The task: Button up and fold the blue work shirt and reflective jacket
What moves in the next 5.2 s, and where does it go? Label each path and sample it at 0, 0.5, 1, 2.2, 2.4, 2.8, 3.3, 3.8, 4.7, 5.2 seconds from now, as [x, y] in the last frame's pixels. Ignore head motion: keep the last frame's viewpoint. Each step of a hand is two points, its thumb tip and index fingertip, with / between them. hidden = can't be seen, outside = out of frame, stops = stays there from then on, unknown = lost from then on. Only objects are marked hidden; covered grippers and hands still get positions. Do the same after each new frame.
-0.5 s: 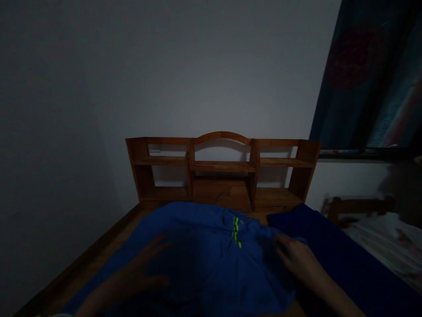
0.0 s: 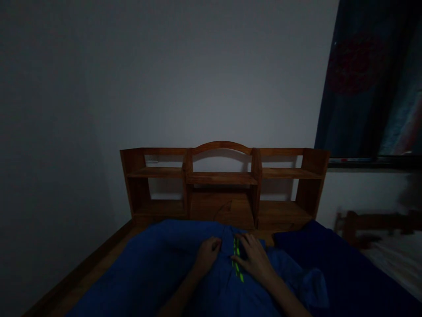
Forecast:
blue work shirt with neon stripe: [201, 275] [206, 283] [203, 291] [208, 303] [208, 306] stops
left hand: [220, 241]/[223, 243] [231, 257]/[233, 236] [232, 252]/[234, 235] [238, 258]/[236, 252] [237, 257]/[235, 253] [235, 256]/[235, 255] [235, 258]/[233, 256] [235, 258]/[234, 256] [235, 263]/[234, 257] [234, 262]/[234, 255]
right hand: [234, 258]/[235, 237] [250, 255]/[250, 247] [262, 242]/[263, 243] [243, 254]/[241, 251] [242, 253]/[240, 251] [241, 253]/[238, 252] [239, 258]/[240, 251] [240, 258]/[239, 253] [239, 261]/[240, 258] [241, 263]/[239, 258]

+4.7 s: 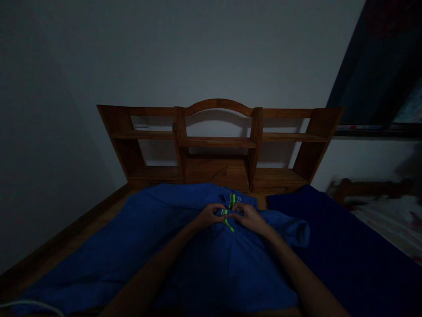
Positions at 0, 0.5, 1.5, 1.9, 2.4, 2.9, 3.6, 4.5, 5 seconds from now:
blue work shirt with neon stripe: [201, 249] [201, 249] [201, 249] [202, 248] [202, 249] [202, 249] [202, 249] [212, 240] [211, 241]
left hand: [227, 217]/[227, 213] [226, 216]/[227, 211] [226, 215]/[227, 210] [227, 215]/[228, 211] [229, 216]/[228, 210] [228, 214]/[228, 210] [224, 208]/[221, 203] [225, 207]/[225, 204] [226, 210]/[226, 208]
right hand: [231, 215]/[232, 213] [233, 217]/[232, 213] [231, 216]/[232, 212] [231, 216]/[231, 213] [233, 213]/[231, 212] [235, 215]/[231, 212] [242, 205]/[243, 202] [231, 210]/[229, 203] [231, 213]/[231, 211]

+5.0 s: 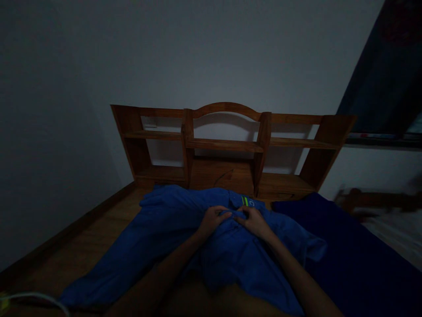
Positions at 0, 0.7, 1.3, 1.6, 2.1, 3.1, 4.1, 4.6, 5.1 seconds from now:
blue work shirt with neon stripe: [216, 245] [216, 245] [216, 246] [216, 246] [216, 246] [216, 246] [221, 238] stops
left hand: [231, 214]/[231, 212] [233, 219]/[233, 216] [232, 218]/[232, 214] [231, 216]/[231, 214] [229, 215]/[230, 212] [232, 215]/[232, 212] [226, 216]/[222, 212] [227, 215]/[227, 212] [231, 213]/[232, 213]
right hand: [236, 217]/[236, 216] [237, 217]/[234, 216] [238, 216]/[235, 215] [237, 215]/[235, 214] [236, 216]/[236, 217] [236, 216]/[232, 212] [253, 210]/[246, 198] [237, 215]/[232, 204] [237, 212]/[237, 211]

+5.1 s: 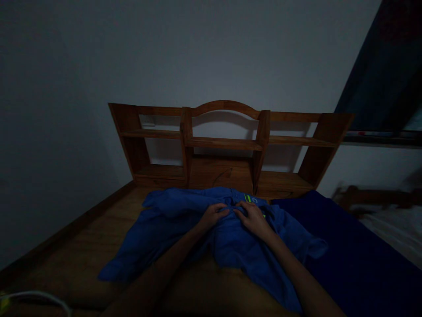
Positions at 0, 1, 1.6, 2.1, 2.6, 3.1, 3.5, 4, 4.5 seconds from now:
left hand: [230, 211]/[231, 211] [230, 211]/[230, 210] [231, 212]/[229, 208] [231, 211]/[229, 207] [229, 210]/[225, 209] [194, 206]/[196, 199] [195, 192]/[200, 186] [224, 213]/[223, 205] [223, 214]/[215, 209]
right hand: [236, 210]/[236, 209] [236, 211]/[235, 209] [237, 212]/[234, 210] [239, 213]/[235, 211] [237, 209]/[236, 208] [248, 207]/[253, 209] [254, 223]/[259, 228] [255, 221]/[251, 211] [230, 218]/[225, 204]

